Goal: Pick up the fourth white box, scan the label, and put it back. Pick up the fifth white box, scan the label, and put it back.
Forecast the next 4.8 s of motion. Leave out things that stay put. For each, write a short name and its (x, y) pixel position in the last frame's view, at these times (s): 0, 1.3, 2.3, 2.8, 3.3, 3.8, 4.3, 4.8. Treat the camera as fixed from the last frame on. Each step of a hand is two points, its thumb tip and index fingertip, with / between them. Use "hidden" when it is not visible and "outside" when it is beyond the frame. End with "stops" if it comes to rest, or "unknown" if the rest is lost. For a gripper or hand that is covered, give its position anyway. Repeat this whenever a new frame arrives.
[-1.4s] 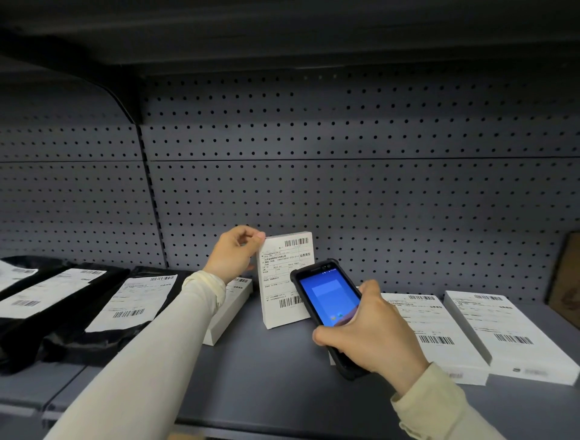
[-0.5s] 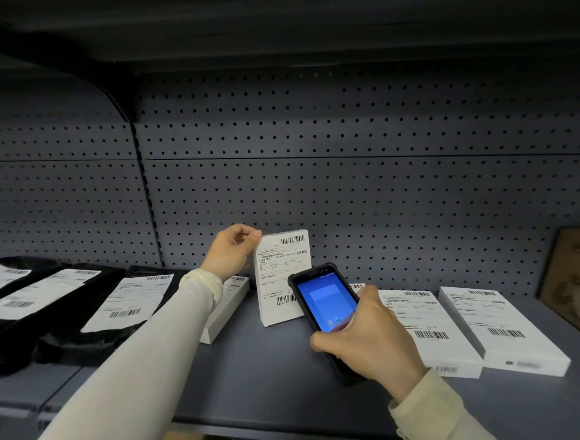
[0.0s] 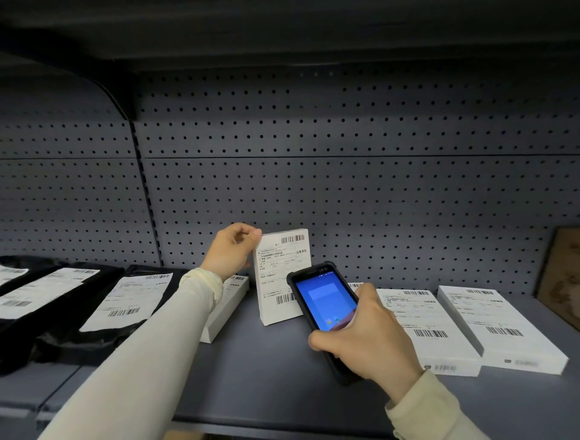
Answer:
handheld barcode scanner: (329, 310) (338, 281) (343, 277) (329, 283) (316, 260) (326, 255) (324, 255) (322, 260)
white labeled box: (283, 275) (278, 278) (285, 314) stops
white labeled box: (223, 307) (223, 307) (223, 307) (223, 307) (207, 307) (206, 307) (210, 304) (214, 276)
left hand: (259, 228)/(261, 234) (261, 229)/(261, 236) (265, 276)/(258, 284) (240, 271)/(239, 267) (235, 294)/(210, 277) (243, 313)/(211, 307) (243, 312)/(197, 290) (226, 263)/(205, 277)
right hand: (316, 333)/(346, 303) (319, 295)/(356, 278) (323, 291)/(362, 278) (311, 295)/(346, 286) (299, 275)/(333, 261) (309, 268)/(345, 255) (308, 269)/(344, 252) (306, 274)/(340, 259)

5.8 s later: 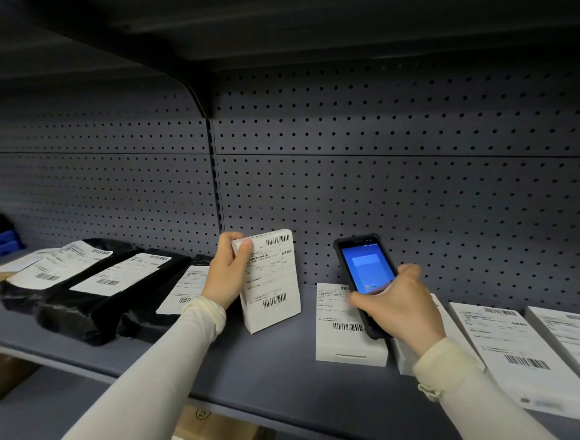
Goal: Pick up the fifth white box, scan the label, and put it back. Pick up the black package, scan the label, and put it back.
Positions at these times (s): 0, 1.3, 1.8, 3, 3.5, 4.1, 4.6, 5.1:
handheld barcode scanner: (369, 278) (319, 303) (317, 302) (345, 283) (355, 283) (351, 284) (335, 282) (308, 279)
white labeled box: (269, 279) (265, 280) (264, 279) (272, 291) (280, 313) (281, 324) stops
left hand: (248, 238)/(247, 240) (242, 235)/(246, 242) (241, 234)/(245, 241) (255, 234)/(264, 251) (273, 259)/(271, 276) (280, 278)/(275, 284) (250, 271)/(255, 248) (191, 260)/(194, 254)
right hand: (353, 293)/(391, 278) (306, 325)/(338, 290) (304, 322)/(339, 289) (327, 297)/(363, 281) (338, 297)/(373, 282) (336, 299)/(370, 283) (318, 302)/(353, 280) (295, 297)/(325, 275)

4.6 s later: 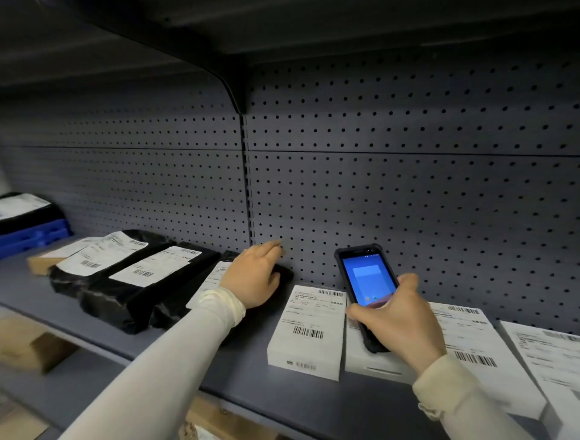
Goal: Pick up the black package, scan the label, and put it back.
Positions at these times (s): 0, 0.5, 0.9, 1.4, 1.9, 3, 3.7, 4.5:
handheld barcode scanner: (369, 289) (339, 284) (305, 258) (298, 255) (295, 254) (294, 247) (262, 256) (262, 265)
black plastic package with label: (213, 295) (213, 295) (213, 295) (224, 300) (219, 295) (211, 255) (200, 249) (194, 251)
left hand: (278, 271)/(284, 248) (220, 257)/(224, 251) (212, 238)/(216, 240) (238, 254)/(234, 260) (232, 256)/(227, 256) (223, 208)/(222, 214) (217, 201)/(213, 205) (216, 197)/(212, 199)
right hand: (349, 310)/(389, 289) (325, 303)/(358, 281) (288, 274)/(323, 252) (283, 270)/(313, 255) (280, 269)/(311, 253) (278, 263)/(314, 242) (248, 275)/(283, 248) (243, 284)/(282, 261)

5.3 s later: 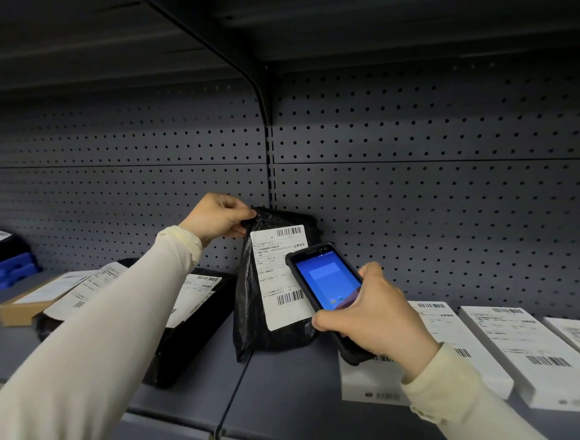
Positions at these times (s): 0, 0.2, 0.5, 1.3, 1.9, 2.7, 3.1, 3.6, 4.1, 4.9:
handheld barcode scanner: (331, 291) (329, 291) (329, 290) (329, 295) (331, 301) (334, 302) (334, 295) (343, 279) (345, 270) (346, 264)
black plastic package with label: (276, 282) (276, 282) (276, 281) (277, 281) (278, 282) (280, 283) (278, 282) (260, 295) (272, 324) (263, 333)
left hand: (254, 213)/(252, 217) (255, 212)/(253, 216) (256, 212)/(254, 217) (258, 212)/(255, 215) (258, 212)/(257, 216) (260, 210)/(258, 214) (259, 207)/(256, 215) (255, 216)/(257, 229) (271, 252)/(268, 261) (269, 253)/(264, 253)
right hand: (314, 315)/(354, 282) (313, 314)/(352, 277) (312, 316)/(349, 280) (314, 319)/(349, 288) (316, 326)/(351, 295) (314, 323)/(357, 291) (314, 315)/(356, 290) (322, 291)/(361, 275) (326, 284)/(364, 268) (328, 277)/(365, 259)

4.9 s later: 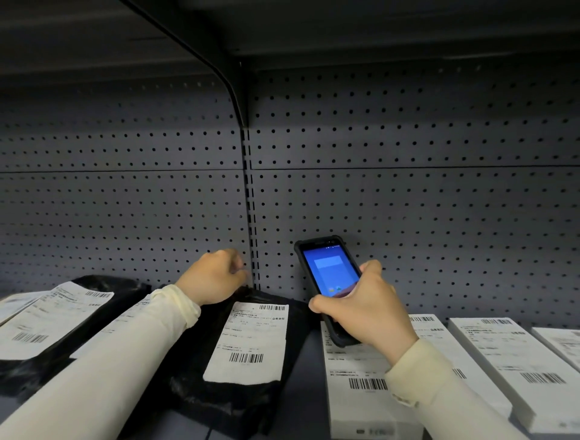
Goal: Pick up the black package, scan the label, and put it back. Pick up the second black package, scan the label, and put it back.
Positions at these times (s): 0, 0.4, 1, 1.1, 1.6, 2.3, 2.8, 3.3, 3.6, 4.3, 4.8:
handheld barcode scanner: (332, 281) (322, 283) (289, 290) (278, 290) (208, 279) (181, 275) (187, 271) (190, 275) (189, 277) (198, 282) (196, 284)
black plastic package with label: (109, 340) (109, 340) (109, 340) (109, 340) (109, 340) (109, 340) (109, 340) (134, 345) (131, 346) (113, 333) (92, 313)
left hand: (247, 269)/(241, 268) (245, 261)/(244, 228) (217, 283)/(213, 242) (205, 279)/(200, 238) (149, 266)/(152, 238) (139, 271)/(143, 257) (149, 272)/(150, 282) (154, 289)/(168, 293) (157, 291)/(171, 290) (148, 261)/(141, 268) (116, 232)/(115, 242)
right hand: (312, 298)/(352, 275) (302, 302)/(344, 278) (269, 309)/(310, 284) (260, 308)/(300, 286) (184, 296)/(229, 275) (165, 293)/(202, 268) (171, 288)/(206, 264) (177, 292)/(210, 267) (176, 297)/(210, 271) (182, 302)/(219, 275) (177, 306)/(220, 276)

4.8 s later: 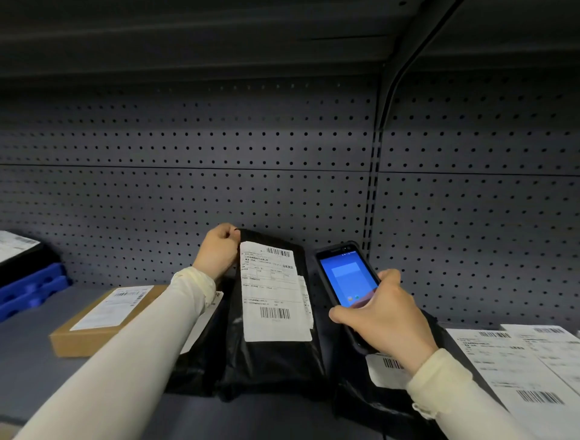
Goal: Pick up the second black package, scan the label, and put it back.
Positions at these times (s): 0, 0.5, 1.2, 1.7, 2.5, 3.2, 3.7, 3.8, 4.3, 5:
handheld barcode scanner: (350, 287) (348, 284) (345, 295) (345, 296) (342, 298) (340, 312) (337, 316) (338, 315) (339, 323) (333, 320)
black plastic package with label: (274, 313) (281, 295) (284, 293) (286, 293) (287, 293) (284, 298) (284, 303) stops
left hand: (236, 231)/(240, 241) (240, 208)/(245, 215) (251, 205)/(256, 208) stops
right hand: (336, 308)/(373, 280) (331, 308)/(370, 272) (329, 321)/(369, 284) (328, 322)/(363, 286) (326, 328)/(360, 287) (320, 334)/(358, 298) (313, 348)/(353, 303) (314, 345)/(354, 300) (316, 349)/(365, 316) (311, 346)/(354, 304)

